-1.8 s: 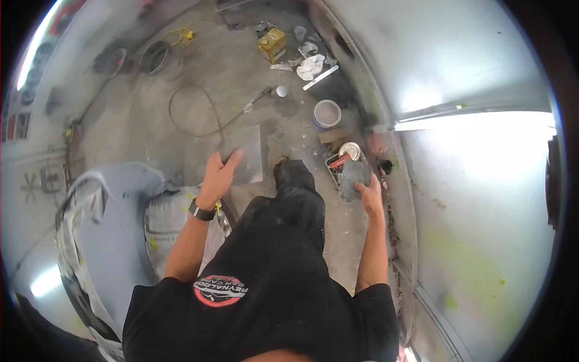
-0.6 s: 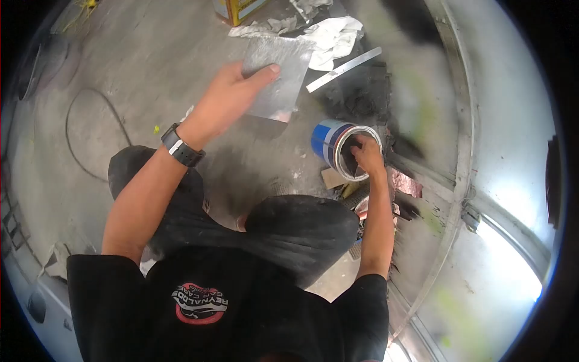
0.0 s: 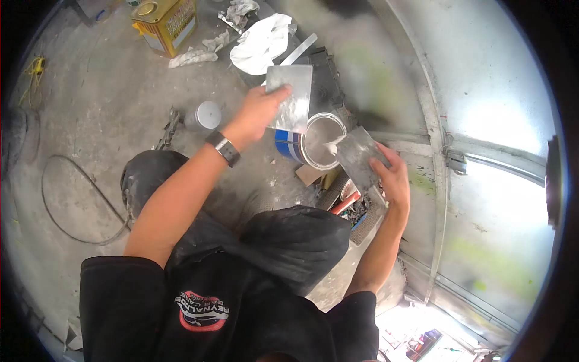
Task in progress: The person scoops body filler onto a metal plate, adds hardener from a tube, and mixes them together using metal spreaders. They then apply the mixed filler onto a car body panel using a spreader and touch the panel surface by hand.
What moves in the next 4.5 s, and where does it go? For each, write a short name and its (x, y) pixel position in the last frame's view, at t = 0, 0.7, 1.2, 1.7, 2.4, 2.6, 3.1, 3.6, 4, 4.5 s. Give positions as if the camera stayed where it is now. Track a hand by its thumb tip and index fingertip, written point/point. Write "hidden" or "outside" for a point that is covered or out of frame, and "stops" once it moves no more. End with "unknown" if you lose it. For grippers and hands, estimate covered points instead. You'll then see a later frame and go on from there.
square metal mixing plate: (289, 98) (304, 90) (290, 83) (289, 83) (310, 97) (303, 97) (301, 97) (288, 88) (281, 86) (293, 93)
metal filler spreader: (361, 158) (331, 130) (327, 142) (329, 142) (352, 134) (340, 136) (344, 137) (328, 138) (344, 143) (368, 152)
left hand: (290, 87)/(294, 92) (298, 79)/(312, 84) (274, 61)/(289, 66) (277, 63)/(290, 65) (306, 86)/(318, 91) (300, 83)/(309, 86) (300, 84)/(309, 85) (283, 74)/(289, 70) (270, 71)/(286, 71) (289, 81)/(293, 79)
right hand: (372, 160)/(372, 142) (342, 178)/(330, 145) (334, 146)/(330, 133) (339, 141)/(335, 128) (354, 172)/(356, 154) (346, 169)/(347, 140) (345, 165)/(339, 132) (338, 146)/(334, 139) (319, 132)/(315, 130) (381, 161)/(382, 145)

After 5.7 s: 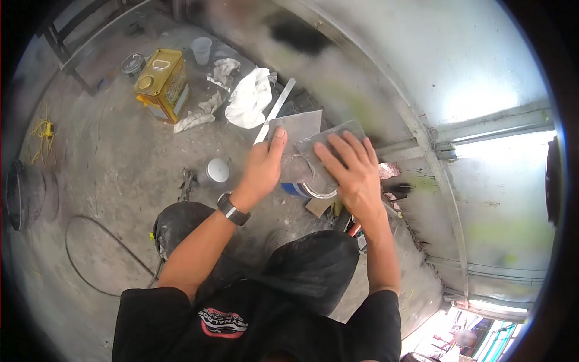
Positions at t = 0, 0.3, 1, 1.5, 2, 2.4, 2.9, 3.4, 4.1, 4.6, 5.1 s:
square metal mixing plate: (294, 143) (276, 135) (295, 159) (281, 149) (268, 135) (258, 132) (263, 130) (257, 129) (261, 128) (251, 122) (262, 129)
metal filler spreader: (329, 150) (304, 185) (324, 155) (316, 169) (314, 172) (327, 141) (315, 193) (328, 154) (331, 171) (301, 175) (324, 204)
left hand: (277, 129)/(281, 157) (254, 123)/(268, 131) (284, 142)/(290, 158) (279, 147)/(279, 167) (256, 123)/(277, 121) (245, 123)/(257, 113) (257, 127)/(266, 122) (246, 123)/(252, 117) (257, 118)/(266, 115) (243, 120)/(246, 110) (258, 125)/(262, 114)
right hand: (336, 172)/(320, 149) (318, 201)/(300, 186) (335, 178)/(321, 149) (315, 191)/(297, 172) (291, 202)/(288, 182) (325, 168)/(304, 145) (327, 163)/(315, 162) (331, 178)/(310, 154) (334, 172)/(333, 158) (313, 180)/(302, 160) (326, 183)/(314, 176)

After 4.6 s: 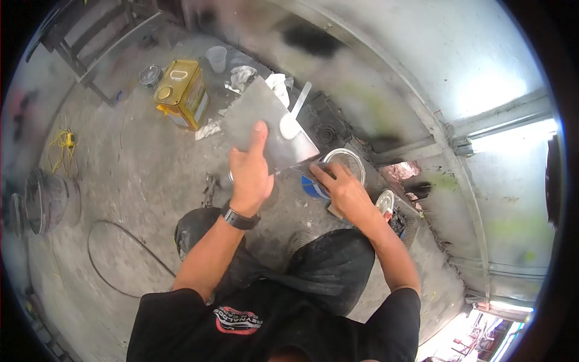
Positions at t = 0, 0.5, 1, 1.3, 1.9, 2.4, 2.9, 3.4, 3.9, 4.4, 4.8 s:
square metal mixing plate: (269, 127) (280, 133) (285, 139) (275, 140) (242, 131) (211, 123) (253, 129) (277, 135) (299, 146) (287, 153) (292, 160)
metal filler spreader: (321, 176) (344, 204) (354, 141) (312, 163) (306, 145) (314, 141) (322, 137) (329, 133) stops
red hardener tube: (386, 217) (386, 217) (386, 217) (386, 217) (386, 217) (386, 217) (383, 219) (381, 220) (385, 192) (354, 173) (334, 174)
left hand: (260, 125)/(263, 115) (275, 129)/(279, 118) (283, 132)/(291, 132) (274, 136)/(281, 151) (234, 126)/(242, 117) (201, 117)/(208, 112) (243, 118)/(248, 114) (272, 122)/(275, 120) (300, 141)/(299, 135) (290, 146)/(292, 144) (295, 152)/(299, 150)
right hand: (331, 181)/(320, 161) (345, 183)/(333, 176) (362, 163)/(351, 139) (317, 196)/(293, 179) (315, 168)/(286, 143) (262, 41)/(258, 40) (373, 119)/(368, 111) (376, 223)/(385, 219) (391, 188)/(380, 181) (370, 158)/(352, 162) (347, 165)/(342, 162)

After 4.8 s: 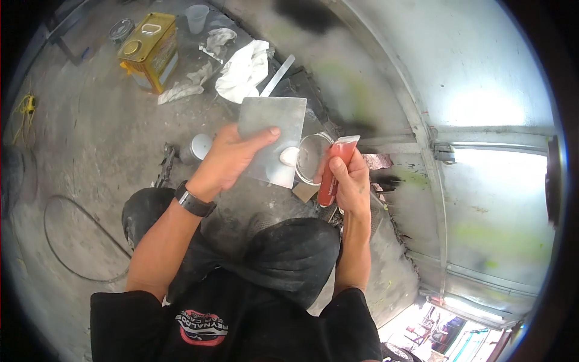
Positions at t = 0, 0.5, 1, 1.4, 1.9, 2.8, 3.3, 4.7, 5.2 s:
square metal mixing plate: (271, 140) (281, 154) (283, 154) (283, 153) (298, 161) (280, 138) (265, 122) hidden hidden
red hardener tube: (336, 170) (329, 173) (325, 167) (330, 166) (342, 174) (368, 205) (338, 218) hidden hidden
left hand: (278, 131)/(280, 128) (286, 147)/(284, 141) (285, 149)/(281, 143) (292, 150)/(290, 145) (302, 156)/(303, 148) (285, 133)/(283, 125) (265, 113)/(263, 110) unknown
right hand: (334, 154)/(327, 149) (320, 165)/(318, 163) (318, 168)/(313, 164) (327, 171)/(325, 166) (330, 179)/(324, 174) (377, 191)/(370, 191) (344, 214)/(343, 214) unknown

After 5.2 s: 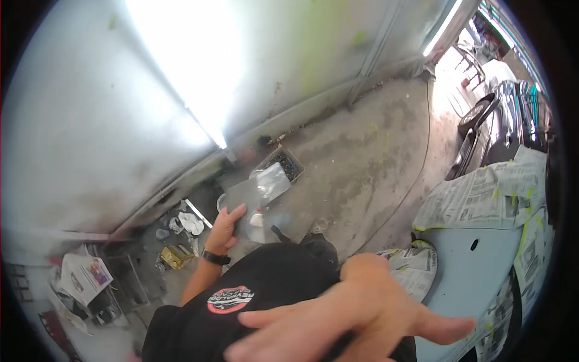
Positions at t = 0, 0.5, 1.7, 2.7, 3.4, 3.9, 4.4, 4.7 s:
square metal mixing plate: (246, 208) (389, 162) (453, 77) (467, 55) (466, 58) (471, 55) (476, 52) (481, 55)
metal filler spreader: (272, 182) (398, 139) (459, 92) (475, 68) (476, 70) (473, 65) (480, 57) (482, 62)
left hand: (242, 207)/(249, 200) (392, 159)/(391, 158) (454, 76)/(450, 81) (468, 54)/(467, 57) (466, 58)/(467, 59) (471, 54)/(469, 56) (477, 51)/(477, 53) (480, 52)/(481, 55)
right hand: (441, 342)/outside (434, 159)/(420, 150) (457, 94)/(454, 83) (475, 69)/(473, 63) (475, 70)/(475, 65) (473, 66)/(471, 62) (480, 59)/(480, 55) (483, 63)/(482, 61)

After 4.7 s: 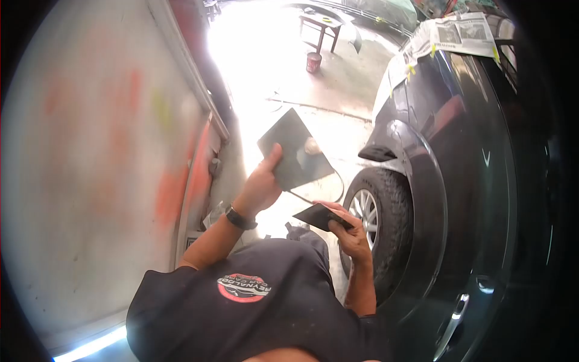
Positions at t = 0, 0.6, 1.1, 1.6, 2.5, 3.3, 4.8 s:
square metal mixing plate: (295, 150) (332, 65) (322, 34) (328, 24) (300, 17) (294, 18) (307, 17)
metal filler spreader: (321, 217) (333, 87) (319, 49) (327, 38) (326, 15) (301, 14) (330, 19)
left hand: (276, 144)/(295, 139) (291, 55)/(296, 60) outside outside (295, 12)/(303, 20) (292, 14)/(302, 18) (306, 13)/(308, 20)
right hand: (328, 223)/(320, 206) (335, 93)/(330, 78) (321, 48)/(321, 48) (330, 39)/(328, 37) (329, 23)/(318, 11) (304, 23)/(295, 12) (332, 28)/(327, 14)

